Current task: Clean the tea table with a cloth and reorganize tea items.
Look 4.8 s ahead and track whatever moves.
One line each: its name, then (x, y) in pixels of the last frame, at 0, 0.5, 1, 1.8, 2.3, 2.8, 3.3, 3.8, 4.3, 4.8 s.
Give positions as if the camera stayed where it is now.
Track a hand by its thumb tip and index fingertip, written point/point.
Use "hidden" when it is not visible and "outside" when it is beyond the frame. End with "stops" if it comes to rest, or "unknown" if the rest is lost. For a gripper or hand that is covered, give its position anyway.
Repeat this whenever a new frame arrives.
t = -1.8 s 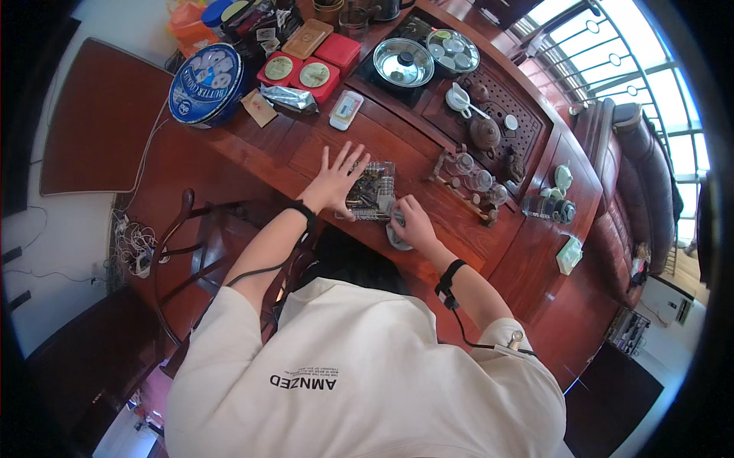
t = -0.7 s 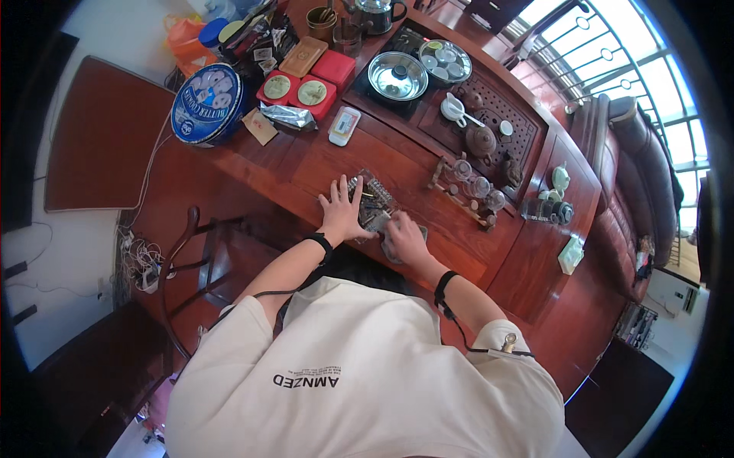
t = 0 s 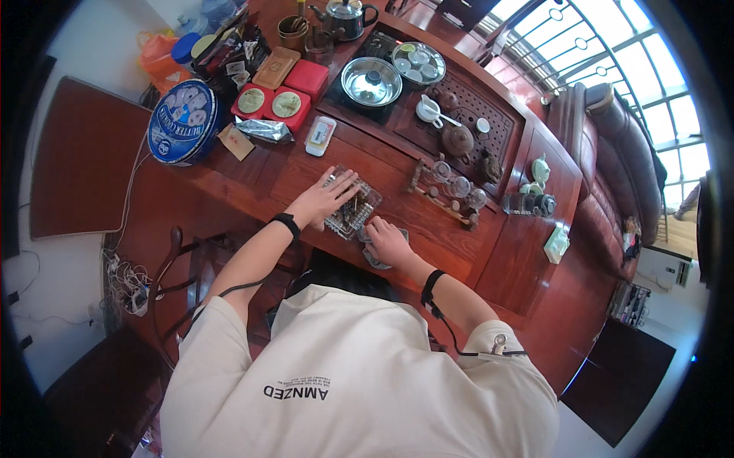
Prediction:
square glass ashtray: (349, 206) (352, 201) (350, 203) (339, 199) (339, 194) (334, 199) (335, 200) (341, 204) (341, 193) (337, 191)
gray cloth: (377, 248) (373, 235) (387, 236) (365, 226) (371, 220) (365, 235) (356, 239) (365, 240) (375, 232) (361, 232)
left hand: (319, 231)/(359, 187) (347, 236)/(338, 179) (331, 239)/(355, 182) (335, 234)/(335, 170) (337, 231)/(333, 166) (326, 226)/(345, 174) (319, 230)/(347, 182) (326, 236)/(347, 184) (327, 217)/(348, 165) unknown
right hand: (369, 244)/(370, 229) (359, 237)/(356, 224) (380, 222)/(383, 215) (363, 214)/(367, 201) (363, 198)/(363, 188) (364, 215)/(368, 207) (363, 220)/(368, 214) (369, 221)/(373, 213) (369, 204)/(375, 196) (358, 203)/(369, 197)

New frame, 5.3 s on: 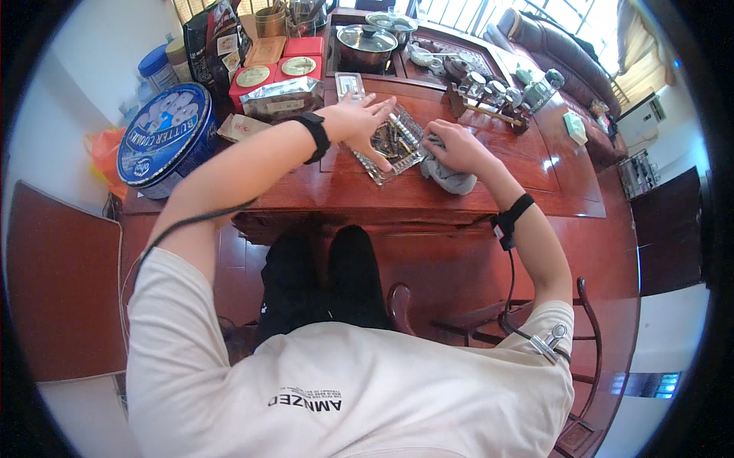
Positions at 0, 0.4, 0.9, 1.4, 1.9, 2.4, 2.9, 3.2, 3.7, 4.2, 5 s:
square glass ashtray: (389, 142) (395, 148) (397, 147) (398, 147) (400, 146) (397, 148) (396, 153) (387, 155) (390, 156) (392, 162) (389, 163)
gray cloth: (448, 172) (435, 203) (450, 173) (433, 118) (450, 150) (437, 136) (456, 152) (434, 140) (440, 170) (422, 128) (417, 131)
left hand: (386, 171)/(394, 101) (406, 185)/(400, 114) unknown
right hand: (426, 146)/(428, 138) (417, 171)/(420, 163) (428, 128)/(436, 124) (434, 80)/(438, 74) (448, 123)/(451, 117) (426, 113)/(437, 102) (449, 125)/(457, 115) (433, 123)/(438, 109) (435, 183)/(434, 152) (415, 129)/(419, 105) (413, 139)/(421, 116)

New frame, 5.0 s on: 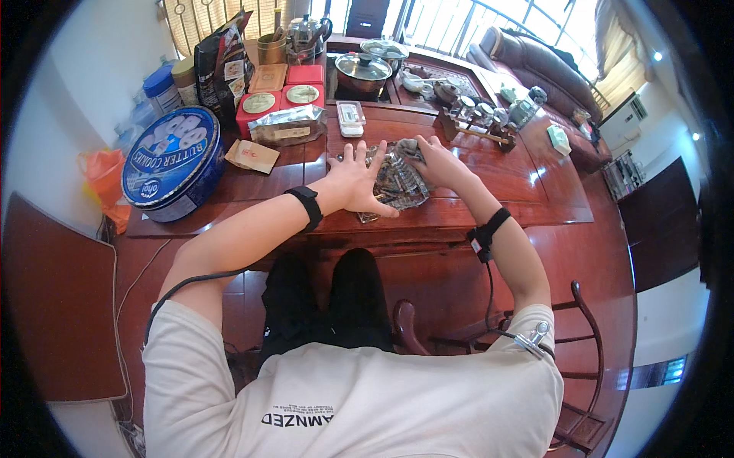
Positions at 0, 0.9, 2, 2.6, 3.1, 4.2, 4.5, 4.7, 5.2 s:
square glass ashtray: (389, 184) (388, 183) (395, 182) (486, 180) (490, 183) stops
gray cloth: (412, 153) (393, 134) (514, 199) (518, 202) (519, 200) (552, 214) (481, 198) (444, 200) (445, 209)
small white plastic box: (351, 118) (351, 118) (351, 118) (351, 118) (351, 118) (352, 124) (352, 125) (356, 137) (340, 184)
left hand: (392, 215)/(378, 142) (391, 213)/(366, 136) (397, 205)/(407, 131) (486, 205)/(503, 150) (493, 213)/(505, 158) (356, 147)/(370, 94) (355, 143)/(365, 95) (356, 156)/(376, 112) (330, 207)/(373, 154)
right hand: (409, 161)/(415, 139) (404, 147)/(390, 125) (515, 196)/(521, 184) (522, 200)/(529, 194) (522, 199)/(528, 191) (554, 225)/(558, 203) (487, 215)/(479, 190) (450, 218)/(440, 195) (432, 230)/(441, 212)

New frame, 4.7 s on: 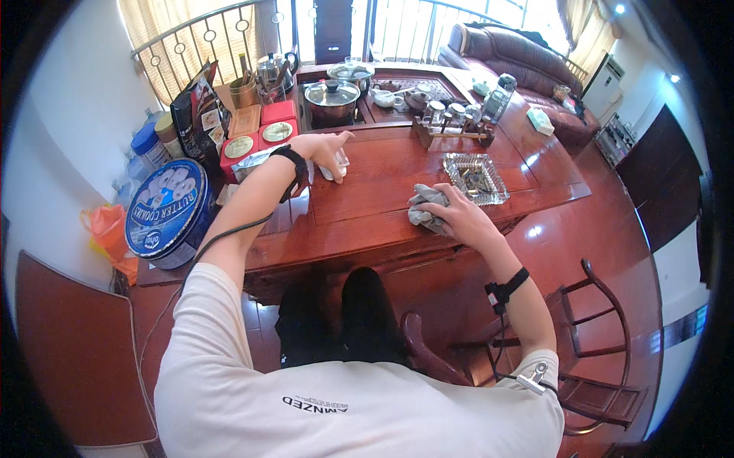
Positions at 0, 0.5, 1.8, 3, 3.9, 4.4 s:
gray cloth: (428, 208) (431, 217) (400, 143) (322, 138) (315, 158) (328, 213)
small white plastic box: (335, 164) (324, 212) hidden (270, 225) (270, 221) (270, 219)
left hand: (338, 182)/(351, 135) (320, 235)/(352, 177) unknown
right hand: (438, 224)/(422, 205) (422, 240)/(428, 220) (387, 139)/(391, 127) (313, 140)/(316, 125) (309, 165)/(308, 151) (318, 220)/(318, 201)

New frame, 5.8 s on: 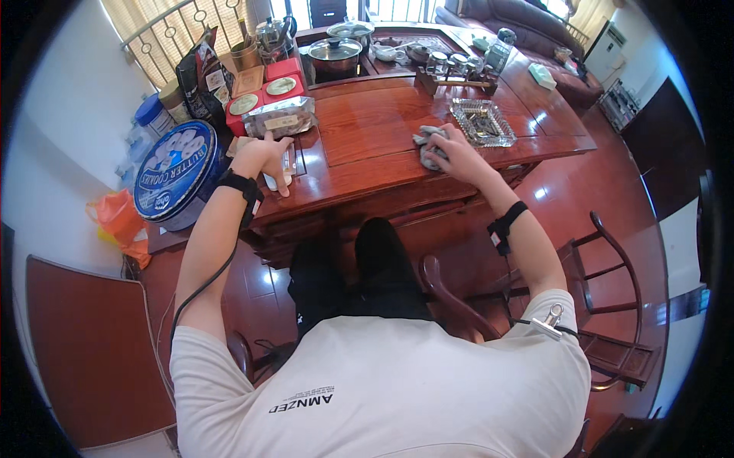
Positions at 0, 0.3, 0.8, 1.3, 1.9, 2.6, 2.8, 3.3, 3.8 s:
gray cloth: (432, 148) (450, 146) (442, 143) (410, 102) (404, 86) (338, 93) (323, 93) (327, 97) (343, 143)
right hand: (427, 157)/(428, 146) (449, 153)/(449, 147) (437, 147)/(440, 138) (400, 98)/(407, 89) (393, 80)/(398, 72) (325, 92)/(328, 82) (312, 96)/(313, 86) (317, 103)/(315, 93) (337, 154)/(334, 140)

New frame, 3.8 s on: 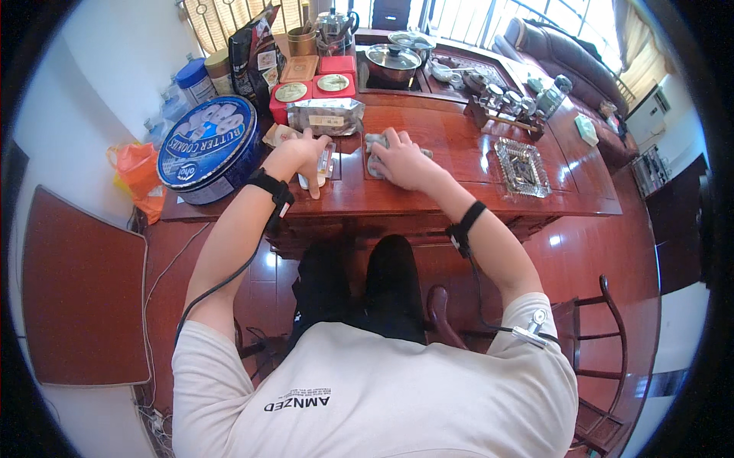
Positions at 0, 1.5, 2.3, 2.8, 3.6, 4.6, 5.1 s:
gray cloth: (382, 156) (430, 125) (404, 109) (400, 113) (412, 198) (338, 197) (413, 194)
right hand: (374, 165)/(374, 150) (424, 131)/(423, 119) (400, 111)/(395, 97) (394, 117)/(393, 103) (411, 210)/(412, 197) (329, 213)/(329, 196) (412, 204)/(414, 193)

